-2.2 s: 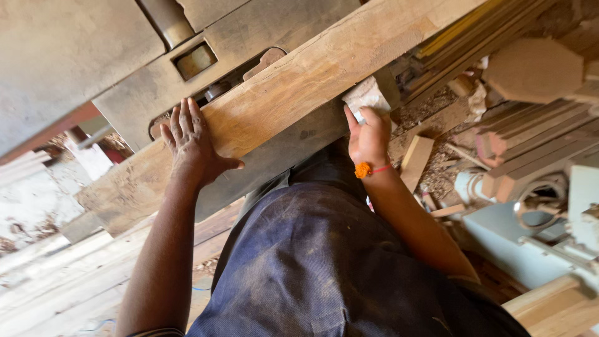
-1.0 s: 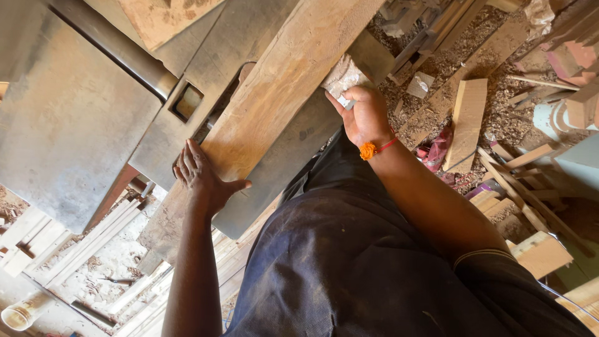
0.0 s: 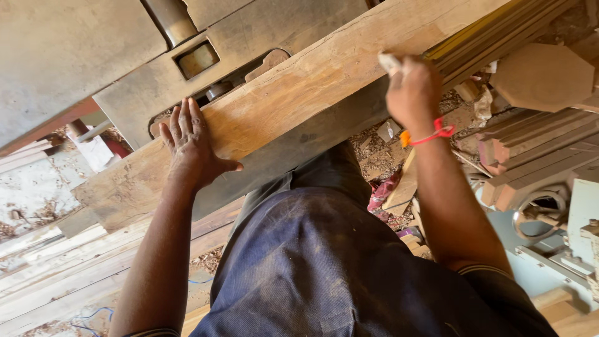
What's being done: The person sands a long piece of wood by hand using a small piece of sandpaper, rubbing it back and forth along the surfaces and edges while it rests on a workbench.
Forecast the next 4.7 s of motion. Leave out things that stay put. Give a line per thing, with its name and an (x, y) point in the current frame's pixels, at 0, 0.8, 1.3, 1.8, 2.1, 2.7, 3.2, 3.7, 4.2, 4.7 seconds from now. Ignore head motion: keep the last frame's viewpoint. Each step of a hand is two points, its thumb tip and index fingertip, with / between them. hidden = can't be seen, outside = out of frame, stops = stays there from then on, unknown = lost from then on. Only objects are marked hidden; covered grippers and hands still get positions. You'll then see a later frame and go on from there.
long wooden plank: (285, 95) (287, 101) (293, 101) (292, 99) (282, 98) (231, 125) (224, 130) (225, 127) (226, 126) (232, 126)
small flat putty scraper (sandpaper-like piece): (390, 64) outside outside outside (318, 18) (246, 102) (218, 109) (245, 100) (274, 76) (280, 61)
left hand: (242, 171)/(188, 99) (227, 185)/(170, 116) (223, 184)/(164, 120) (223, 182)/(166, 117) stops
right hand: (397, 71)/(400, 67) outside outside unknown

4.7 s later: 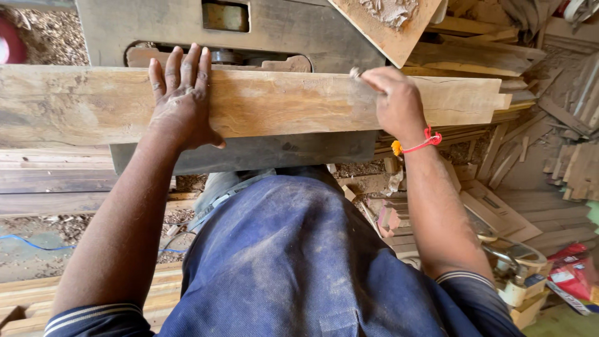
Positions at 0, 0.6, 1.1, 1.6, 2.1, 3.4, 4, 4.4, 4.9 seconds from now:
long wooden plank: (271, 103) (267, 104) (267, 105) (271, 102) (272, 101) (311, 106) (305, 104) (302, 108) (298, 110)
small flat putty scraper (sandpaper-like piece): (367, 81) (389, 90) (398, 107) (425, 90) (276, 83) (431, 92) (445, 100) (442, 101) (441, 103)
left hand: (222, 147)/(202, 46) (219, 148)/(200, 46) (215, 151)/(201, 48) (219, 148)/(201, 45) (222, 148)/(202, 45) (219, 147)/(202, 45) (210, 145)/(194, 44) (205, 146)/(191, 42) (202, 146)/(187, 40)
right hand: (384, 95)/(362, 78) (402, 100)/(385, 83) (408, 106)/(395, 96) (427, 92)/(424, 85) (292, 94)/(275, 80) (438, 99)/(435, 81) (452, 110)/(447, 92) stops

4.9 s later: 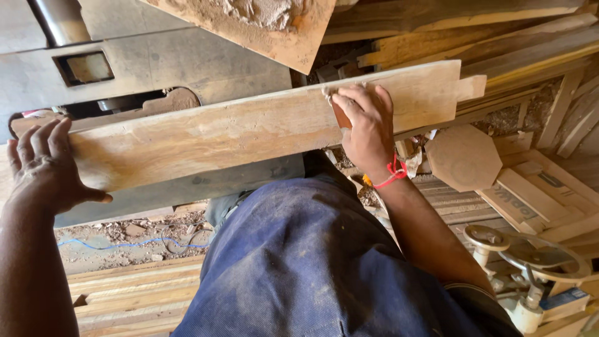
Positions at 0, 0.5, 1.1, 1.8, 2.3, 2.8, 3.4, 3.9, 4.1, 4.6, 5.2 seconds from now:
small flat putty scraper (sandpaper-like piece): (339, 110) (368, 112) (387, 105) (344, 116) (329, 142) (370, 129) (401, 121) (421, 132) (437, 118) (456, 118) (450, 109)
left hand: (110, 200)/(58, 116) (107, 204)/(55, 121) (108, 204)/(57, 124) (114, 199)/(64, 116) (117, 200)/(62, 116) (124, 198)/(76, 117) (127, 197)/(76, 117) (125, 198)/(75, 120) (124, 198)/(73, 120) (121, 198)/(71, 124) (123, 193)/(69, 123)
right hand: (354, 117)/(336, 96) (387, 113)/(364, 101) (408, 114)/(385, 97) (367, 120)/(344, 111) (346, 149)/(325, 134) (386, 143)/(364, 128) (418, 131)/(395, 119) (437, 129)/(417, 118) (451, 128)/(432, 115) (469, 117)/(452, 110) (466, 116)/(450, 102)

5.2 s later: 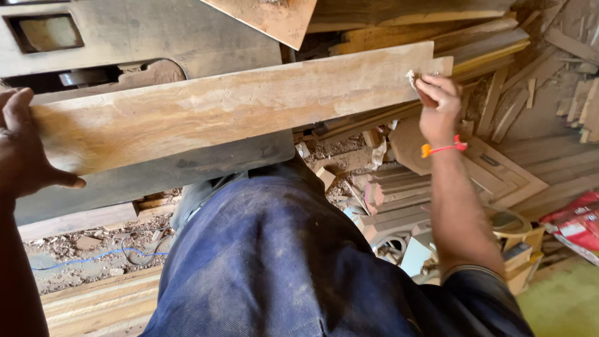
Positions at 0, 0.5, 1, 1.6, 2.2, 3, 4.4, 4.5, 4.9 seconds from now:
small flat putty scraper (sandpaper-like piece): (419, 89) (413, 117) (437, 98) (401, 95) (367, 110) (407, 80) (371, 93) (351, 93) (299, 104)
left hand: (85, 180)/(19, 94) (82, 178)/(19, 92) (82, 182)/(21, 94) (83, 183)/(18, 90) (88, 185)/(21, 83) (90, 185)/(24, 83) (82, 183)/(13, 78) stops
right hand: (433, 95)/(420, 82) (421, 117)/(408, 105) (453, 104)/(439, 91) (413, 108)/(398, 89) (369, 115)/(361, 108) (405, 84)/(403, 81) (369, 106)/(365, 101) (353, 102)/(352, 104) (311, 108)/(309, 108)

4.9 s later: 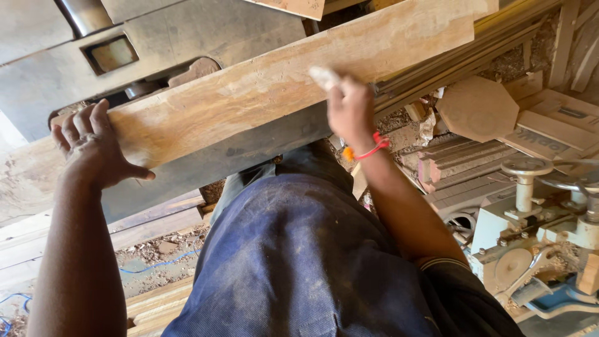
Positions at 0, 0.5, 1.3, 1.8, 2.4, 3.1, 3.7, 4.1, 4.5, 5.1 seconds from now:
long wooden plank: (236, 99) (239, 101) (247, 59) (307, 42) (307, 37) (314, 36) (312, 72) (288, 81) (273, 86) (254, 71)
small flat putty scraper (sandpaper-like piece): (326, 79) (344, 31) (423, 83) (417, 50) (429, 68) (467, 30) (487, 72) (486, 70) (473, 62) (426, 27)
left hand: (153, 181)/(96, 101) (156, 183)/(100, 104) (150, 162)/(85, 74) (269, 130)/(224, 31) (283, 90)/(266, 4) (284, 95)/(273, 1) (272, 128)/(268, 42) (262, 115)/(249, 48) (263, 112)/(246, 57) (267, 99)/(227, 41)
right hand: (338, 80)/(336, 81) (353, 39)/(350, 33) (435, 85)/(431, 73) (424, 57)/(425, 50) (434, 76)/(435, 66) (483, 40)/(472, 18) (506, 85)/(500, 52) (501, 88)/(495, 69) (477, 77)/(487, 65) (434, 49)/(434, 23)

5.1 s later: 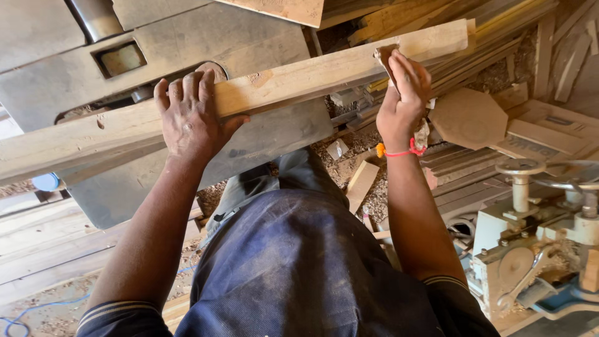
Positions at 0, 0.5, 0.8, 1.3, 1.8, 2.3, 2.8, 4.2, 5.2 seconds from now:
long wooden plank: (234, 96) (232, 98) (228, 103) (223, 107) (222, 108) (227, 108) (225, 107) (224, 110) (222, 111)
small flat putty scraper (sandpaper-like piece): (387, 62) (380, 65) (377, 69) (393, 57) (380, 70) (383, 77) (381, 86) (382, 90) (365, 91)
right hand: (396, 80)/(393, 59) (386, 96)/(378, 62) (396, 95)/(379, 75) (407, 61)/(390, 49) (401, 79)/(378, 66) (395, 95)/(386, 61) (397, 108)/(382, 83) (398, 104)/(380, 78) (378, 99)/(370, 81)

